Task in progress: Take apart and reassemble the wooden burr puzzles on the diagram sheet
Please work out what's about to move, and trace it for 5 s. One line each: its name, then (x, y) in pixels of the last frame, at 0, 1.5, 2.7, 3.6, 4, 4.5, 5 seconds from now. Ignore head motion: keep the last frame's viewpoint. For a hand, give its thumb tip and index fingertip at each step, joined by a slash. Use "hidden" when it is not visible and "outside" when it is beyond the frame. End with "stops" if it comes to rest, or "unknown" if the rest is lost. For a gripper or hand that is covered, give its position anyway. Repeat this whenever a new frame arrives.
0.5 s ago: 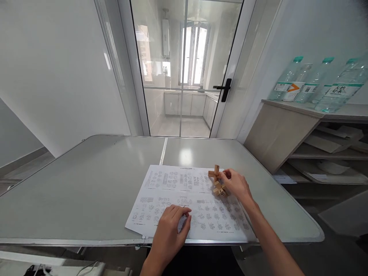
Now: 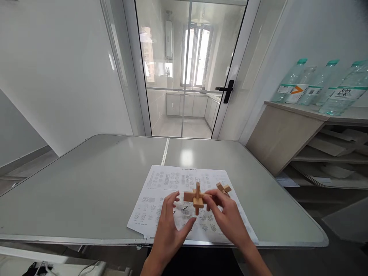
reddish slotted wooden puzzle slat: (198, 195) (189, 218) (193, 222) (195, 220) (195, 220) (194, 228) (194, 227)
reddish slotted wooden puzzle slat: (198, 202) (196, 219) (190, 210) (192, 206) (192, 206) (190, 212) (172, 214)
reddish slotted wooden puzzle slat: (194, 197) (194, 215) (188, 207) (189, 209) (188, 209) (187, 206) (174, 205)
left hand: (191, 216)/(181, 193) (198, 234)/(193, 202) (196, 223)/(187, 196) (200, 227)/(192, 201) (195, 222)/(192, 201) (188, 219)/(189, 199) (177, 206)/(178, 195)
right hand: (206, 194)/(204, 199) (202, 213)/(198, 214) (202, 216)/(200, 221) (204, 214)/(200, 217) (204, 214)/(201, 218) (203, 218)/(200, 224) (202, 218)/(200, 224)

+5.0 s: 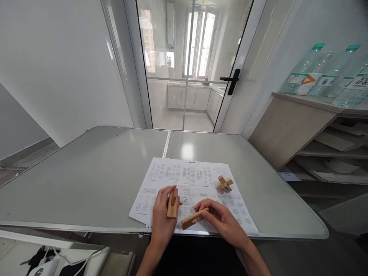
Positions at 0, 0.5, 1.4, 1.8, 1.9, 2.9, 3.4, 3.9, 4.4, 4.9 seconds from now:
reddish slotted wooden puzzle slat: (194, 219) (192, 207) (196, 205) stops
reddish slotted wooden puzzle slat: (173, 205) (172, 206) (184, 210) (186, 214) (187, 214) (188, 217) (193, 213) (194, 216) (199, 212) (192, 216)
reddish slotted wooden puzzle slat: (174, 196) (172, 196) (189, 205) (193, 211) (193, 212) (194, 215) (198, 212) (199, 215) (201, 212) (196, 215)
left hand: (177, 198)/(178, 187) (177, 197)/(176, 186) (184, 214)/(177, 181) (188, 217)/(182, 184) (189, 218)/(183, 185) (187, 216)/(189, 192) (187, 215)/(192, 199) (188, 213)/(195, 204) (188, 215)/(192, 206) (183, 204)/(180, 224)
right hand: (202, 210)/(200, 215) (200, 203)/(198, 206) (189, 229)/(194, 192) (186, 233)/(188, 191) (187, 233)/(188, 194) (187, 236)/(191, 202) (190, 232)/(196, 201) (193, 234)/(197, 206) (195, 235)/(204, 203) (189, 235)/(198, 209)

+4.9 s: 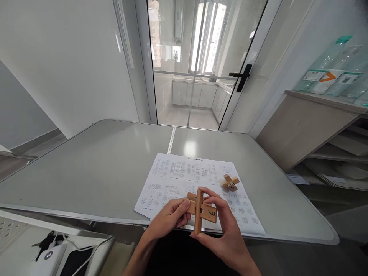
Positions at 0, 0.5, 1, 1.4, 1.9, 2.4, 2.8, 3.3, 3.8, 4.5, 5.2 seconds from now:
reddish slotted wooden puzzle slat: (194, 198) (194, 198) (194, 198) (194, 198) (194, 198) (194, 198) (204, 201) (205, 201) (206, 199) (207, 192) (185, 169)
reddish slotted wooden puzzle slat: (199, 212) (195, 209) (190, 199) (200, 209) (210, 199) (206, 193) (203, 192) (203, 193) (206, 194) (208, 189) (185, 165)
reddish slotted wooden puzzle slat: (203, 212) (206, 212) (195, 207) (185, 196) (177, 187) (190, 195) (202, 207) (205, 214) (207, 207) (205, 197) (183, 173)
left hand: (190, 200)/(186, 219) (192, 198)/(191, 220) (188, 195)/(194, 194) (190, 197)/(193, 200) (180, 187)/(183, 192) (190, 196)/(191, 198) (200, 206)/(205, 208) (207, 212)/(204, 212) (210, 212)/(211, 195) (208, 197)/(205, 180) (188, 172)/(182, 161)
right hand: (195, 230)/(205, 205) (191, 228)/(201, 197) (192, 213)/(191, 196) (195, 211)/(192, 216) (214, 203)/(211, 210) (211, 193)/(208, 195) (210, 194)/(207, 194) (209, 194)/(204, 192) (211, 194)/(205, 192) (217, 191)/(213, 187) (216, 194)/(212, 190)

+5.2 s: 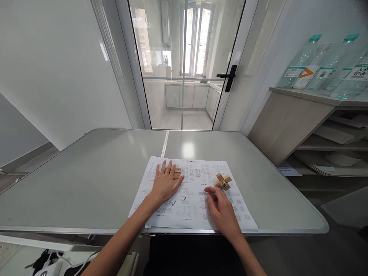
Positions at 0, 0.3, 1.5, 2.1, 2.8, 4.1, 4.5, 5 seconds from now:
reddish slotted wooden puzzle slat: (177, 173) (176, 174) (161, 171) stops
reddish slotted wooden puzzle slat: (177, 169) (176, 169) (163, 165) stops
reddish slotted wooden puzzle slat: (176, 177) (175, 179) (160, 178) stops
left hand: (182, 176)/(176, 165) (179, 177)/(173, 167) (189, 204)/(192, 201) (190, 204)/(188, 214) stops
right hand: (209, 195)/(205, 192) (208, 196)/(204, 192) (207, 196)/(202, 195) (206, 196)/(201, 197) stops

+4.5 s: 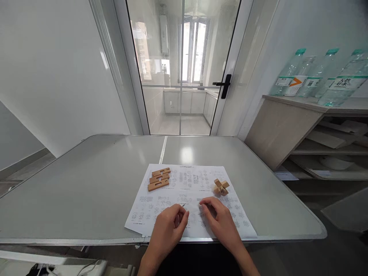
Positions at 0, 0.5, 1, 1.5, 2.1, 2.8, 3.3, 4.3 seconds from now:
light wooden burr puzzle: (221, 187) (221, 187) (221, 187) (221, 187) (222, 186) (211, 191) (195, 204) (192, 217)
left hand: (189, 212)/(186, 222) (189, 212)/(186, 222) (188, 212)/(186, 221) (189, 212)/(186, 221) (189, 212)/(186, 221) (189, 212)/(186, 221) (193, 217)/(187, 205) (197, 232)/(196, 206)
right hand: (203, 204)/(200, 207) (203, 204)/(200, 206) (211, 198)/(215, 187) (214, 195)/(223, 183) (211, 195)/(222, 184) (209, 198)/(211, 192) (198, 213)/(200, 212) (199, 214)/(198, 216)

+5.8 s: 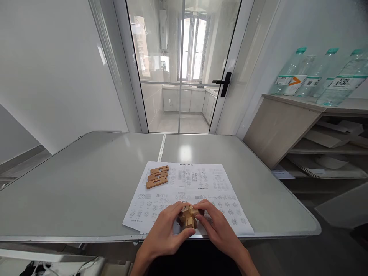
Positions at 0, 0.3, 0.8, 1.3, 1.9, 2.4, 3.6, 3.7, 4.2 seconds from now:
light wooden burr puzzle: (188, 216) (189, 216) (189, 216) (191, 218) (188, 212) (186, 206) (188, 210) stops
left hand: (196, 229)/(194, 211) (196, 230)/(196, 212) (192, 226)/(192, 203) (192, 226)/(191, 203) (183, 209)/(181, 201) (187, 213)/(180, 193) (191, 226)/(190, 201) stops
right hand: (199, 215)/(193, 211) (199, 215)/(194, 212) (194, 229)/(193, 201) (190, 235)/(186, 207) (197, 227)/(194, 202) (193, 214)/(196, 197) (199, 207)/(194, 202) (199, 207)/(195, 204) (200, 207)/(196, 206)

